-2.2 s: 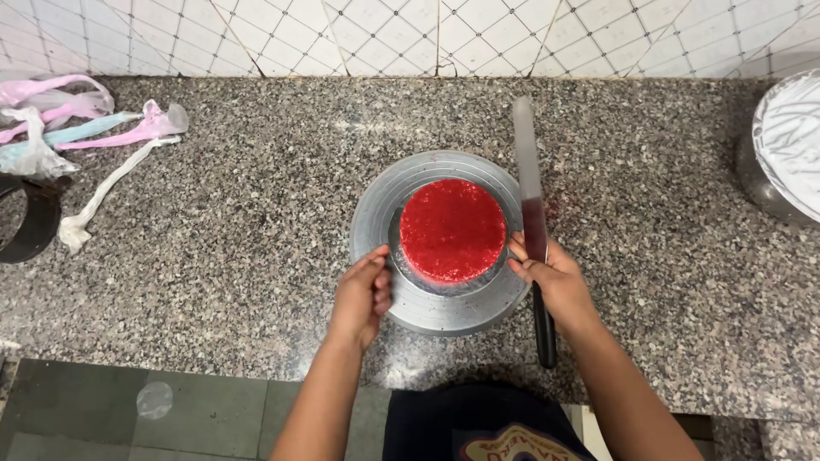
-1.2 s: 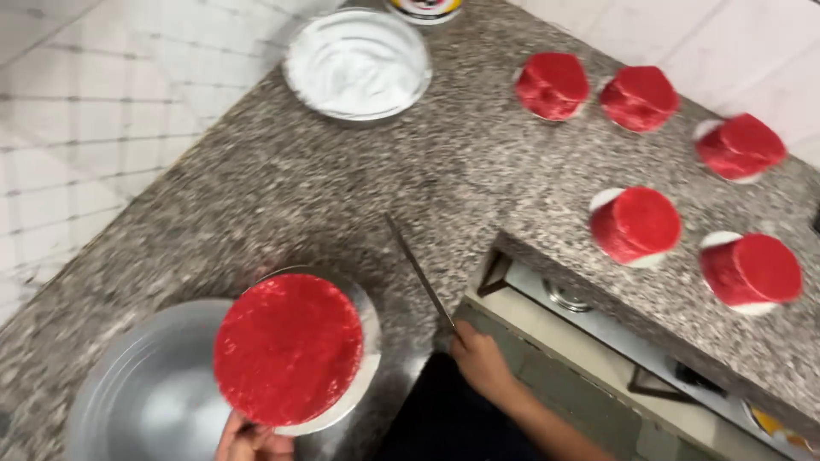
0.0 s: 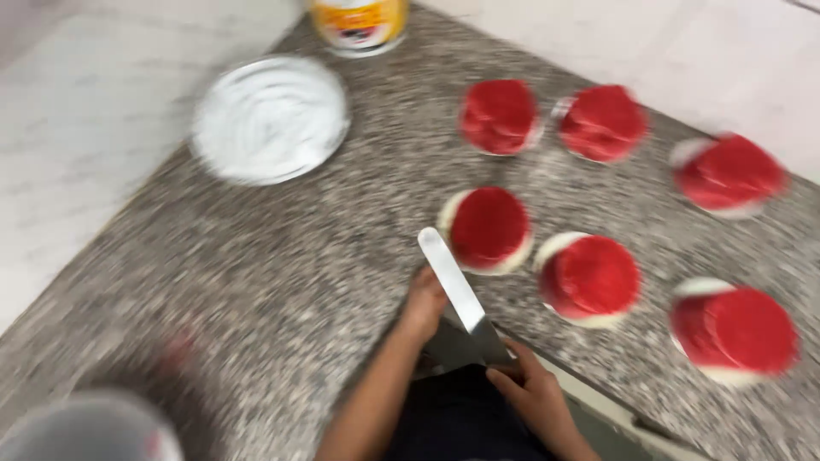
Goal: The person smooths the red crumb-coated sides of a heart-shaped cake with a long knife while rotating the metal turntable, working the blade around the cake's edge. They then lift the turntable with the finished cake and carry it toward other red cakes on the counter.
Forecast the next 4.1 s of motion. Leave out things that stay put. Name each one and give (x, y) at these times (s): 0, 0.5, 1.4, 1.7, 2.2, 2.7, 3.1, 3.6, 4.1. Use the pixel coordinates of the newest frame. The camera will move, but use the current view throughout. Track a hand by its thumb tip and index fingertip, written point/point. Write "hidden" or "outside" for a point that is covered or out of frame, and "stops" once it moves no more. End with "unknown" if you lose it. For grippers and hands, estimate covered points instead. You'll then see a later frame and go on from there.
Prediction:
long palette knife with black handle: (475, 320) (295, 432) outside outside (235, 379) outside outside (189, 433) (282, 357)
round metal cake turntable: (92, 438) (92, 438) outside outside outside outside outside outside outside
left hand: (446, 277)/(448, 263) outside/(282, 451) outside outside outside outside outside outside outside
right hand: (493, 371)/(502, 342) (337, 456)/(325, 420) outside outside (242, 399)/(236, 375) outside outside (238, 449)/(211, 429) (291, 392)/(288, 354)

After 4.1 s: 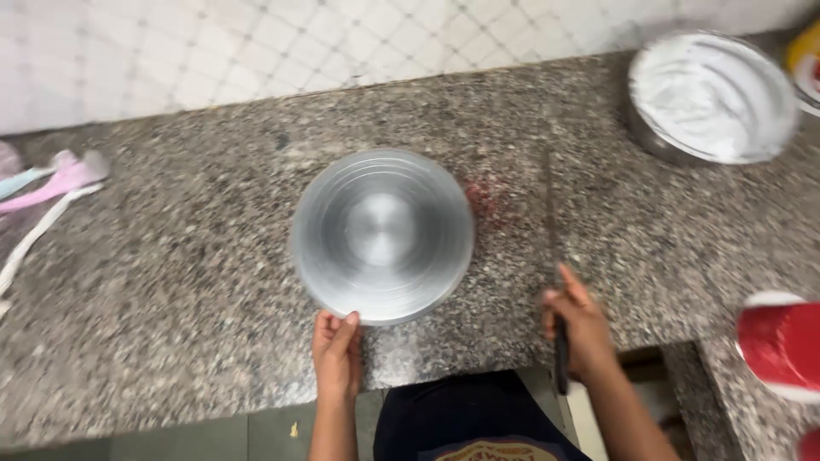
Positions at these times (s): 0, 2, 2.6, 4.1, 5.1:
long palette knife with black handle: (556, 266) outside outside outside (555, 390)
heart-shaped red cake on a board: hidden outside outside (785, 232) (421, 232)
round metal cake turntable: (382, 236) hidden hidden (428, 224) (428, 224)
left hand: (350, 323)/(340, 319) (703, 325)/(688, 304) outside (721, 255)/(728, 252) (384, 271)/(390, 272)
right hand: (547, 296)/(553, 267) outside outside outside (542, 425)/(533, 415)

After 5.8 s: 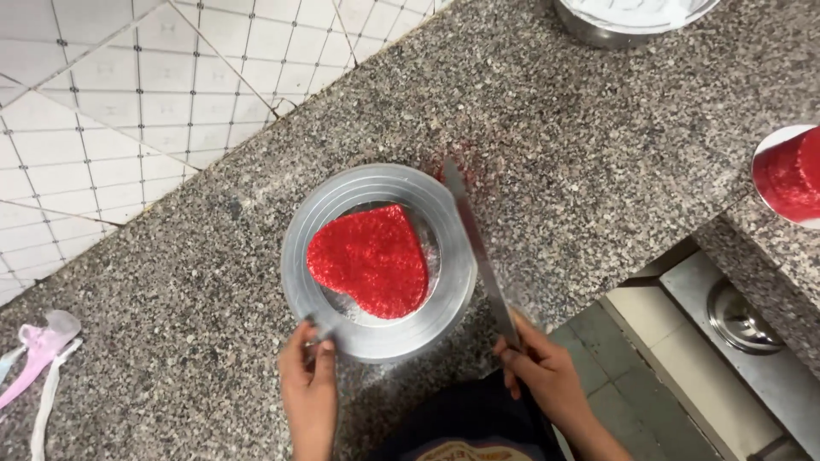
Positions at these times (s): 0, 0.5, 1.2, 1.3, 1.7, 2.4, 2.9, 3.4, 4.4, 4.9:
long palette knife with black handle: (498, 303) (464, 292) (462, 291) (458, 297) (464, 303) (465, 307) (468, 304) (469, 300) (473, 300) (472, 309)
left hand: (330, 346)/(314, 324) (338, 342)/(330, 325) (337, 344)/(332, 334) (337, 343)/(333, 333) (333, 340)/(328, 328) (334, 338)/(330, 327) (335, 339)/(332, 328) (337, 337)/(333, 326) (329, 339)/(339, 338) (314, 334)/(324, 331)
right hand: (506, 353)/(503, 305) (478, 326)/(471, 299) (472, 322)/(465, 298) (472, 323)/(464, 297) (478, 330)/(468, 304) (480, 339)/(472, 309) (481, 340)/(471, 309) (482, 330)/(473, 304) (487, 329)/(477, 305) (486, 339)/(475, 312)

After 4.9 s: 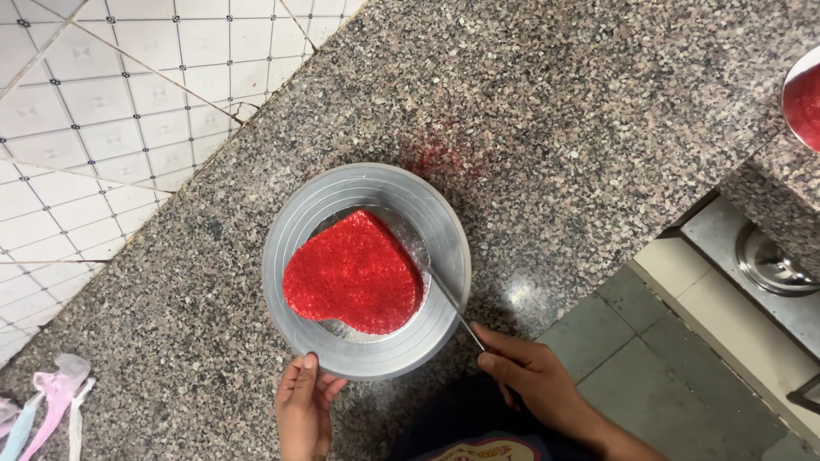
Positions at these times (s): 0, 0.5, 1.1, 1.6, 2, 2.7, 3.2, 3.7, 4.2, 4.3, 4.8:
long palette knife with black handle: (466, 325) (461, 329) (471, 324) (464, 321) (468, 320) (471, 312) (469, 307) (465, 299) (458, 298) (456, 300) (453, 303)
left hand: (306, 360)/(317, 354) (309, 361)/(320, 356) (305, 358)/(315, 354) (302, 358)/(313, 353) (308, 360)/(318, 358) (325, 368)/(336, 365) (330, 373)/(342, 367) (328, 375)/(341, 370) (334, 378)/(350, 374) (335, 379)/(351, 370) (343, 380)/(360, 374)
right hand: (483, 360)/(472, 327) (484, 367)/(472, 331) (487, 362)/(476, 324) (478, 355)/(468, 323) (482, 354)/(470, 323) (485, 345)/(473, 313) (481, 337)/(471, 306) (477, 330)/(467, 301) (471, 329)/(460, 300) (471, 328)/(460, 299) (468, 335)/(457, 305)

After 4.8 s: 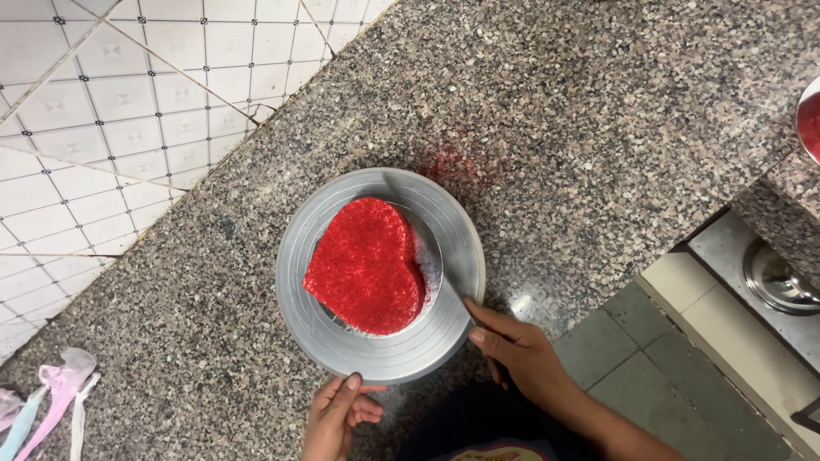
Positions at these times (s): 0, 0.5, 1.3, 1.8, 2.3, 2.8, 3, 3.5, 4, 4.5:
long palette knife with black handle: (461, 302) (460, 305) (472, 317) (491, 318) (495, 329) (502, 338) (503, 342) (505, 343) (494, 344) (483, 329)
left hand: (350, 378)/(366, 373) (359, 380)/(376, 375) (339, 376)/(357, 376) (332, 368)/(346, 368) (334, 368)/(346, 365) (323, 363)/(338, 361) (323, 363)/(337, 362) (316, 361)/(329, 356) stops
right hand: (476, 334)/(465, 305) (472, 338)/(462, 306) (488, 350)/(478, 315) (502, 353)/(492, 316) (516, 366)/(504, 330) (522, 381)/(510, 342) (526, 384)/(513, 345) (525, 385)/(512, 346) (519, 386)/(506, 348) (504, 365)/(491, 329)

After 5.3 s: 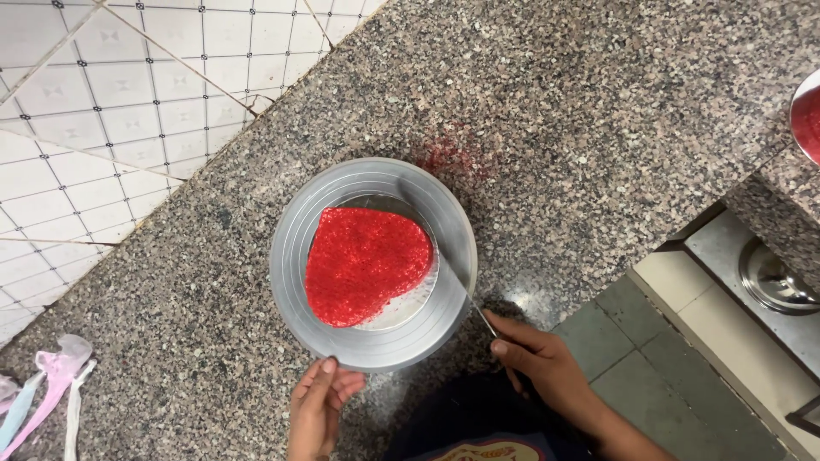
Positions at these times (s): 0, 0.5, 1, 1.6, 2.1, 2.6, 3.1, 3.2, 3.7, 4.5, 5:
long palette knife with black handle: (480, 312) (477, 299) (562, 253) (523, 316) (523, 301) (527, 311) (523, 302) (523, 307) (523, 302) (530, 297) (551, 306)
left hand: (332, 367)/(345, 360) (343, 368)/(358, 366) (322, 369)/(336, 364) (322, 367)/(333, 361) (317, 365)/(328, 360) (316, 367)/(329, 362) (322, 368)/(334, 362) (323, 368)/(334, 362) (323, 369)/(335, 363) (317, 367)/(330, 361) (348, 381)/(361, 371)
right hand: (496, 345)/(484, 313) (487, 331)/(476, 301) (553, 326)/(548, 304) (562, 321)/(511, 307) (561, 302)/(512, 292) (560, 305)/(514, 296) (555, 305)/(512, 294) (557, 304)/(515, 294) (560, 310)/(516, 296) (564, 305)/(525, 297) (564, 343)/(549, 313)

